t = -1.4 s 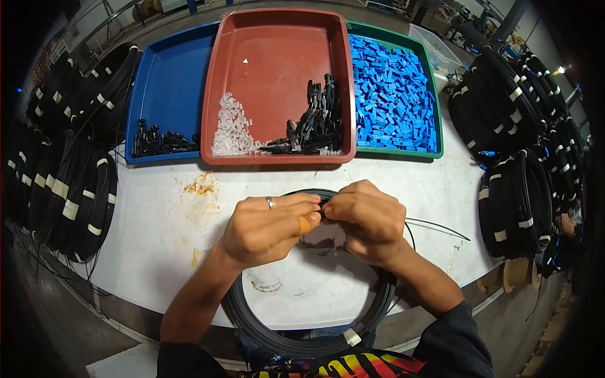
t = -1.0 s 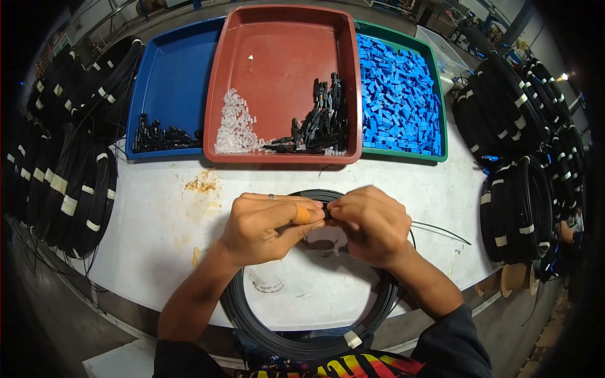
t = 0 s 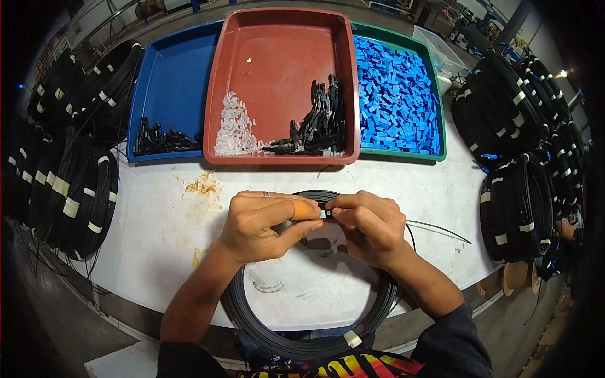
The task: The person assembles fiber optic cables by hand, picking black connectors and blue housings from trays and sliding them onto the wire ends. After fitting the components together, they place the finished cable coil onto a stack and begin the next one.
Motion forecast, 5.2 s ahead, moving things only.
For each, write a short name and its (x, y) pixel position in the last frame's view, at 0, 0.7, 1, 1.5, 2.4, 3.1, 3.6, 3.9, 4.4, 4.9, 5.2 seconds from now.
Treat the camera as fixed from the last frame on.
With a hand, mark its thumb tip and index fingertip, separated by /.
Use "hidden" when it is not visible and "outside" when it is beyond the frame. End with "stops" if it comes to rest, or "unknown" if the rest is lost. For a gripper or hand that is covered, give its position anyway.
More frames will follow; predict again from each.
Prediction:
left hand: (317, 222)/(313, 216) (317, 226)/(309, 221) (319, 226)/(312, 222) (316, 222)/(308, 225) (312, 226)/(309, 223) (317, 223)/(313, 216) (321, 226)/(316, 219) (315, 224)/(301, 229) (318, 222)/(309, 220) (310, 218)/(305, 221) (317, 225)/(311, 219)

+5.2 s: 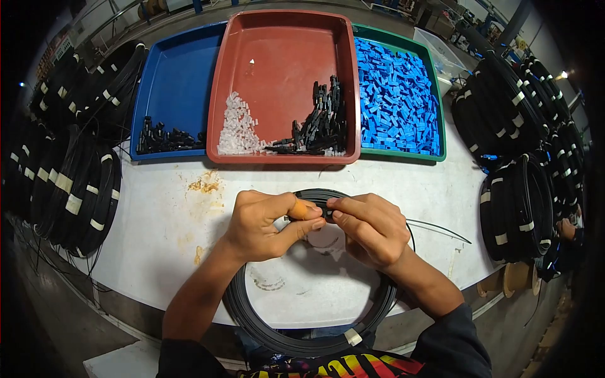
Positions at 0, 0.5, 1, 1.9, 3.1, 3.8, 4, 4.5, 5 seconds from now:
black fiber optic cable coil: (309, 272) (312, 272) (310, 273) (309, 273) (311, 274) (315, 287) (314, 286) (311, 275) (306, 281)
blue and black connector: (326, 214) (326, 211) (323, 207) (322, 208) (323, 200) (311, 207) (308, 204) (272, 182) (267, 190)
left hand: (318, 222)/(312, 216) (315, 218)/(309, 223) (315, 216)/(311, 213) (313, 216)/(308, 217) (309, 213)/(310, 213) (300, 207)/(299, 173) (298, 206)/(296, 172) (210, 262)/(191, 243) (288, 369)/(247, 324)
right hand: (339, 217)/(342, 214) (343, 221)/(339, 212) (337, 213)/(338, 207) (339, 216)/(339, 208) (337, 210)/(334, 203) (329, 205)/(338, 195) (330, 205)/(338, 194) (332, 218)/(336, 172) (343, 217)/(323, 181)

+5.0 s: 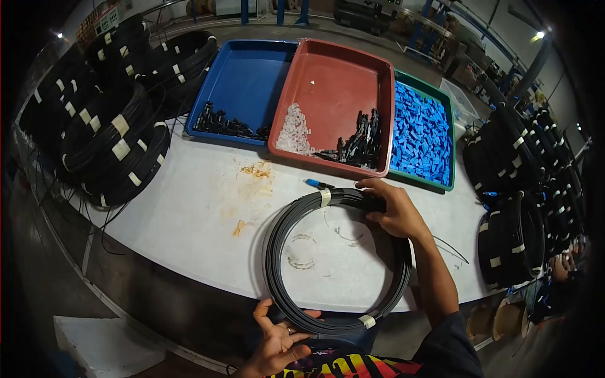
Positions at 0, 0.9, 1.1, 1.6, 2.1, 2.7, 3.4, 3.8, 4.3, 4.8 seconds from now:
black fiber optic cable coil: (337, 261) (350, 284) (351, 287) (344, 282) (342, 281) (346, 267) (344, 262) (338, 263) (336, 259) (324, 247)
blue and black connector: (316, 183) (464, 282) (453, 299) (433, 295) (466, 238) stops
left hand: (307, 343)/(273, 297) (306, 320)/(270, 323) (319, 321)/(324, 332) (316, 319)/(332, 328) (323, 359)/(321, 308) (302, 299)/(302, 258) (296, 259)/(322, 212) (289, 244)/(328, 201) (291, 248)/(326, 206) (281, 226)/(327, 213)
right hand: (370, 217)/(360, 184) (396, 255)/(399, 228) (397, 277)/(403, 244) (429, 257)/(417, 234) (383, 200)/(388, 186) (465, 184)/(457, 167) (383, 171)/(384, 160) (437, 125)/(434, 125) (343, 158)/(346, 154) (367, 124)/(363, 125)

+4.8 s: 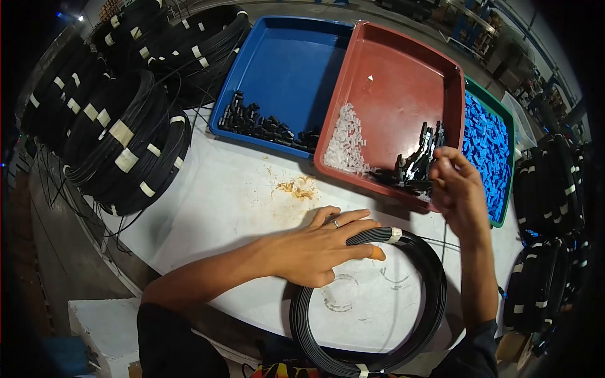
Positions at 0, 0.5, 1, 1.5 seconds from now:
black fiber optic cable coil: (369, 302) (370, 306) (365, 299) (363, 287)
left hand: (322, 265)/(377, 257) (342, 276)/(373, 240) (239, 160)/(241, 151) (250, 115)/(258, 108)
right hand: (443, 155)/(436, 154) (440, 225)/(437, 207) (406, 232)/(406, 230) (404, 232)/(405, 230)

